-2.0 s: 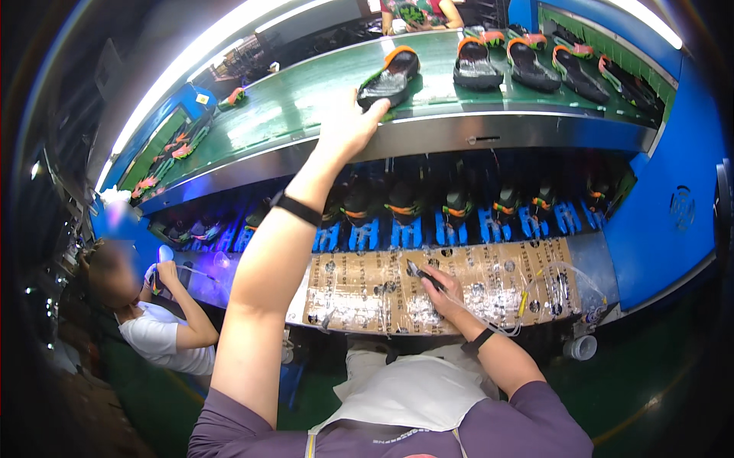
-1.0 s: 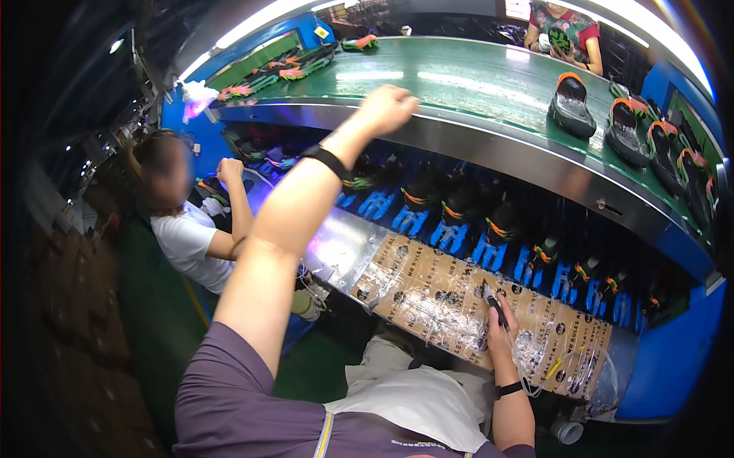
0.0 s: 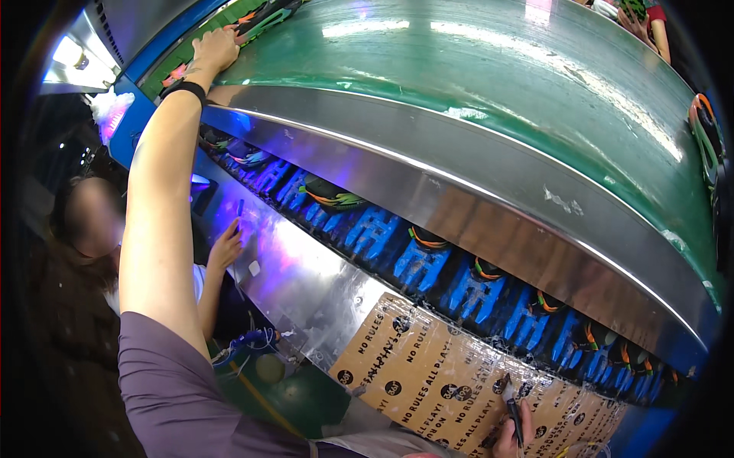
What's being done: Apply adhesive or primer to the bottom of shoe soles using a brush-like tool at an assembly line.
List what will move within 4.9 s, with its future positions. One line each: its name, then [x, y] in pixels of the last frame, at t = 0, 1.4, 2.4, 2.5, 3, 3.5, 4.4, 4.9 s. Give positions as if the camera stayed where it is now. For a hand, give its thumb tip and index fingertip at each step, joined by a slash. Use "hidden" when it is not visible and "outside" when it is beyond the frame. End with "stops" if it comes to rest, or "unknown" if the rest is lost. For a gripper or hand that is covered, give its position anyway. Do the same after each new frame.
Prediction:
black glue brush with feed tube: [514, 414] [498, 433] [441, 437] [437, 439] [434, 457] outside outside outside
black sole with orange heel: [239, 32] [392, 391] [414, 431] [416, 428] [408, 422] [390, 426] [306, 403] [362, 435]
left hand: [233, 46]/[232, 34] [370, 387]/[399, 363] [372, 399]/[432, 398] [374, 398]/[432, 395] [362, 389]/[421, 391] [349, 392]/[410, 395] [242, 376]/[346, 391] [246, 411]/[402, 377]
right hand: [506, 419]/[517, 402] [493, 435]/[493, 421] [424, 436]/[428, 422] [418, 439]/[422, 425] outside/[422, 447] outside/[385, 456] outside outside

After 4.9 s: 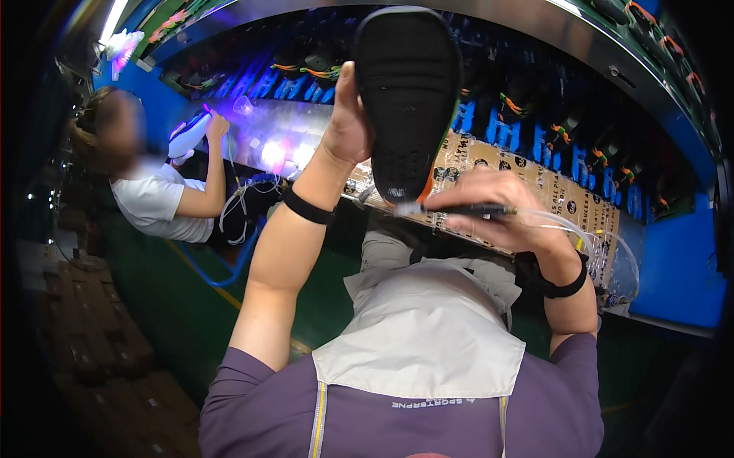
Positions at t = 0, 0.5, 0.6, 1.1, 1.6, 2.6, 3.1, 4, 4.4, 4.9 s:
black glue brush with feed tube: [459, 210] [449, 222] [447, 199] [485, 176] [453, 162] [399, 160] [410, 150] [385, 231] [401, 222] [413, 239]
black sole with orange heel: [406, 105] [459, 135] [459, 138] [356, 136] [402, 189] [397, 179] [393, 169] [342, 125] [339, 107] [387, 108]
left hand: [334, 58]/[417, 55] [486, 80]/[475, 127] [491, 84]/[475, 132] [299, 117]/[347, 102] [377, 193]/[417, 190] [366, 182]/[411, 168] [357, 176]/[411, 165] [311, 144]/[375, 131] [290, 126]/[373, 113] [330, 107]/[395, 113]
right hand: [445, 225]/[429, 203] [443, 228]/[420, 207] [441, 217]/[419, 192] [480, 183]/[472, 171] [440, 164]/[438, 158] [390, 156]/[384, 134] [399, 161]/[396, 142] [383, 241]/[363, 228] [389, 247]/[370, 220] [402, 252]/[381, 234]

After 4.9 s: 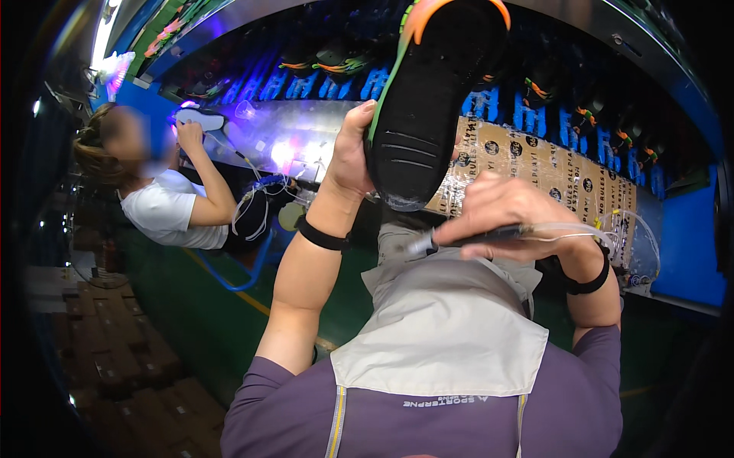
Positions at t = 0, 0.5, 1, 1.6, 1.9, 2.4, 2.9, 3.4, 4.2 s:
black glue brush with feed tube: [473, 236] [472, 236] [482, 212] [477, 196] [493, 136] [486, 159] [506, 152] [509, 160] [503, 157]
black sole with orange heel: [428, 97] [459, 135] [448, 141] [425, 146] [426, 140] [410, 134] [383, 151] [497, 75] outside
left hand: [367, 98]/[433, 101] [419, 109]/[446, 123] [410, 118]/[443, 126] [391, 142]/[436, 141] [397, 155]/[428, 140] [386, 146]/[416, 133] [348, 162]/[396, 148] [406, 42]/[497, 68] outside
right hand: [461, 250]/[440, 234] [467, 251]/[441, 236] [475, 237]/[458, 215] [457, 214]/[446, 195] [484, 133]/[481, 123] [480, 161]/[472, 152] [502, 155]/[507, 138] [505, 164]/[510, 149] [499, 162]/[504, 144]

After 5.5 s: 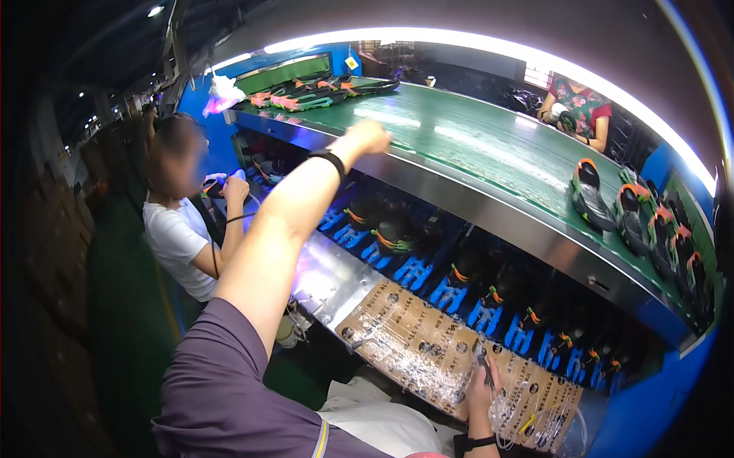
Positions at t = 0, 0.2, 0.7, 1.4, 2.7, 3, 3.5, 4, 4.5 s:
black glue brush with feed tube: [485, 366] [483, 371] [475, 373] [471, 365] [467, 336] [464, 333] [449, 371] [457, 331] [438, 352]
black sole with orange heel: hidden hidden [293, 97] [324, 108] [429, 355] [429, 356] [421, 334] [425, 348] [409, 321]
left hand: [395, 140]/[383, 138] [321, 136]/[316, 127] [281, 99]/[279, 97] [322, 101]/[313, 100] [408, 319]/[444, 330] [410, 320]/[445, 328] [402, 302]/[439, 312] [403, 308]/[440, 317] [384, 284]/[430, 291]
right hand: [482, 370]/[488, 358] [481, 373]/[487, 363] [469, 375]/[477, 364] [466, 366]/[475, 356] [455, 332]/[455, 325] [453, 329]/[454, 321] [440, 373]/[439, 361] [447, 335]/[450, 318] [426, 356]/[429, 341]

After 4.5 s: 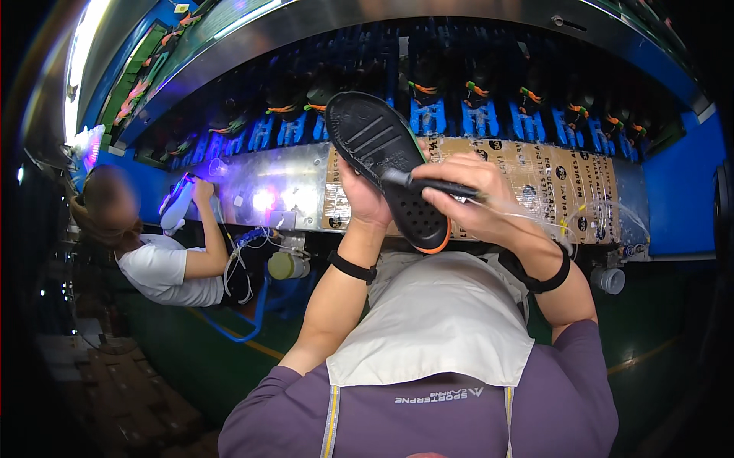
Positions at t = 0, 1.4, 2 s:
black glue brush with feed tube: [438, 185] [446, 193] [468, 172]
black sole with orange heel: [388, 169] [450, 120] [386, 113]
left hand: [334, 147]/[389, 122] [430, 49]/[472, 81] [348, 70]/[394, 75]
right hand: [427, 198]/[419, 178] [436, 207]/[418, 190] [461, 182]/[445, 161]

